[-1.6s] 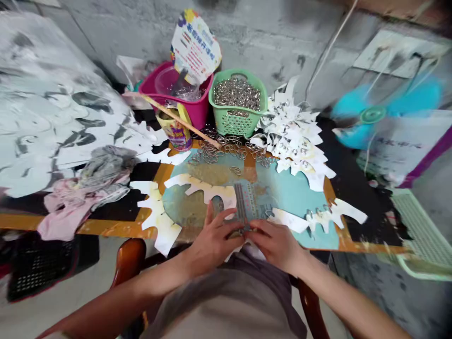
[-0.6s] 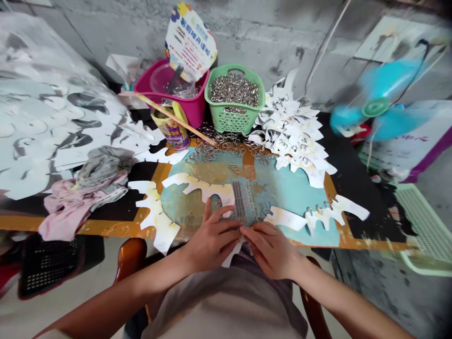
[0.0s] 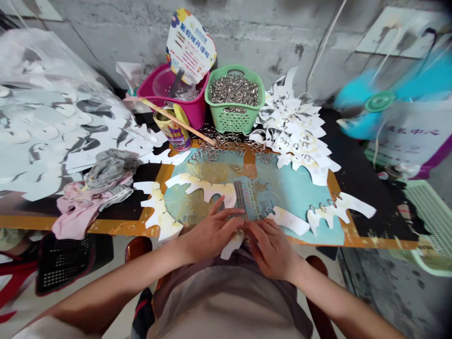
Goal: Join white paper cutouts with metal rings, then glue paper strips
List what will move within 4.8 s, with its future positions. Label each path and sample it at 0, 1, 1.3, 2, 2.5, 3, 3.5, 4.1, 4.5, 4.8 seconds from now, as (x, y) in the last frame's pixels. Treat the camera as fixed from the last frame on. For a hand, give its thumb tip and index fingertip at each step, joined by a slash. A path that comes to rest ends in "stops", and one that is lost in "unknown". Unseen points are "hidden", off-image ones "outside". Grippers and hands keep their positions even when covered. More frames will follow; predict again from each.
white notched paper cutout: (261, 226) (262, 224) (259, 224) (254, 231) (244, 237) (256, 241) (256, 231) (250, 222) stops
small metal ring: hidden hidden hidden hidden hidden hidden hidden hidden (254, 154) (252, 181)
left hand: (233, 229)/(243, 228) (232, 231)/(244, 221) (232, 230)/(239, 231) (232, 249)/(241, 239) (221, 259)/(232, 231) (246, 229)/(241, 239) (213, 200)/(235, 220) (242, 223)/(238, 221) (236, 221)/(231, 223) (234, 219)/(223, 225)
right hand: (254, 242)/(244, 222) (252, 246)/(240, 234) (252, 246)/(240, 235) (258, 225)/(251, 225) (246, 231)/(254, 232) (256, 237)/(255, 228) (258, 224)/(263, 233) (270, 163)/(266, 162) (257, 158)/(253, 159) (254, 183)/(249, 177)

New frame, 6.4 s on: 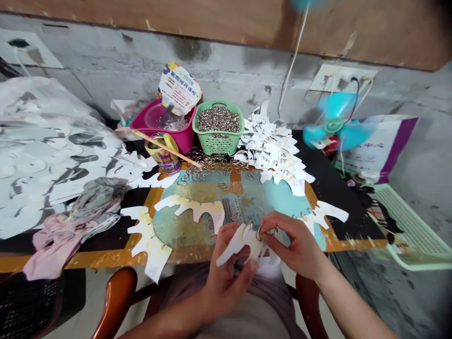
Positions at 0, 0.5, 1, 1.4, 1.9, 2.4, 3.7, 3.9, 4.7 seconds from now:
white notched paper cutout: (251, 243) (255, 240) (256, 241) (261, 241) (262, 238) (262, 239) (258, 240) stops
right hand: (263, 233)/(263, 238) (245, 238)/(244, 241) (247, 244)/(246, 248) (288, 237)/(279, 233) (348, 256)/(339, 244) (337, 254)/(338, 230) (247, 239)/(244, 239) (247, 244)/(247, 244) (252, 246)/(249, 250)

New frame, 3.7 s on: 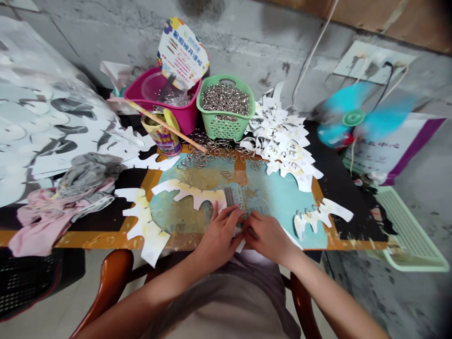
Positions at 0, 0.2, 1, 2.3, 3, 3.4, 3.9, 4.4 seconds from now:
left hand: (238, 232)/(246, 216) (239, 233)/(248, 224) (243, 234)/(242, 241) (244, 236)/(248, 240) stops
right hand: (248, 231)/(245, 230) (247, 236)/(248, 236) (253, 238)/(249, 242) (261, 240)/(251, 234) (260, 247)/(251, 246) (253, 234)/(254, 238) (260, 240)/(257, 242) (256, 235)/(255, 238)

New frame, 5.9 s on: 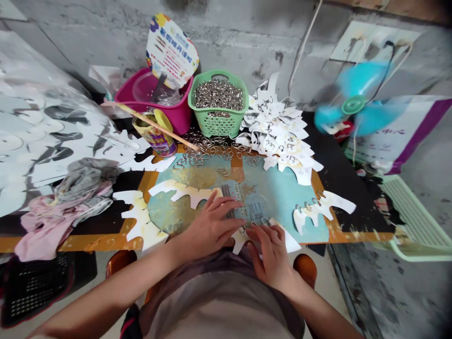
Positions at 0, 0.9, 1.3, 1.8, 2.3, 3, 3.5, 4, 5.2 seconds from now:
white notched paper cutout: (253, 234) (256, 233) (255, 234) (255, 233) (255, 234) (259, 234) (256, 235) (253, 235) (245, 251)
left hand: (233, 226)/(244, 225) (236, 234)/(256, 233) (235, 234)/(248, 233) (233, 233)/(238, 236) (231, 234)/(238, 237) (228, 247)/(241, 236) (235, 240)/(242, 234) (234, 239)/(239, 242) (223, 254)/(237, 242)
right hand: (254, 245)/(250, 226) (251, 251)/(241, 238) (253, 250)/(245, 234) (248, 243)/(235, 226) (246, 242)/(237, 229) (277, 229)/(276, 214) (254, 247)/(250, 227) (251, 244)/(247, 232) (247, 239)/(245, 240)

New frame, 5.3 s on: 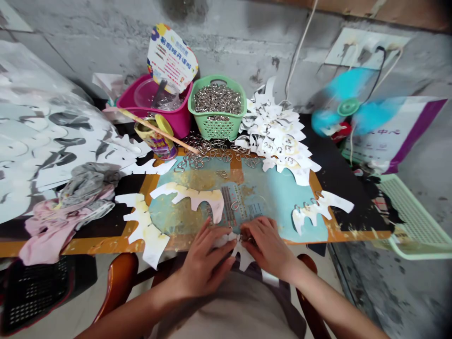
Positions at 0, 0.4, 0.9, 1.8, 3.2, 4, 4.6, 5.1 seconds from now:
white notched paper cutout: (244, 252) (240, 251) (242, 239) (243, 234) (240, 241) (237, 243) (231, 238) (247, 238)
left hand: (225, 255)/(237, 243) (217, 265)/(221, 244) (248, 246)/(235, 250) (247, 241)/(237, 246) (225, 264)/(234, 243) (244, 255)/(244, 267) (231, 214)/(225, 231) (206, 231)/(227, 229)
right hand: (248, 241)/(244, 237) (247, 248)/(249, 247) (257, 253)/(248, 240) (247, 233)/(249, 209) (247, 238)/(250, 242) (239, 233)/(242, 237) (256, 229)/(239, 235) (250, 246)/(258, 255)

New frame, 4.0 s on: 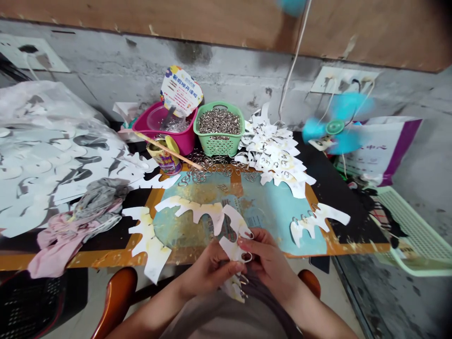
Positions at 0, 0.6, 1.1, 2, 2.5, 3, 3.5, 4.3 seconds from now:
white notched paper cutout: (237, 252) (231, 248) (247, 248) (246, 251) (243, 245) (242, 243) (248, 247) (255, 246)
left hand: (243, 264)/(245, 278) (231, 224)/(226, 241) (209, 239)/(228, 239) (244, 252)/(242, 267) (247, 256)/(239, 268) (240, 239)/(239, 241) (233, 247)/(235, 251) (230, 249)/(239, 242)
right hand: (239, 242)/(242, 247) (254, 238)/(239, 245) (249, 254)/(257, 265) (268, 256)/(253, 260) (251, 248)/(252, 248) (251, 244)/(245, 237) (253, 234)/(244, 232) (243, 249)/(240, 251)

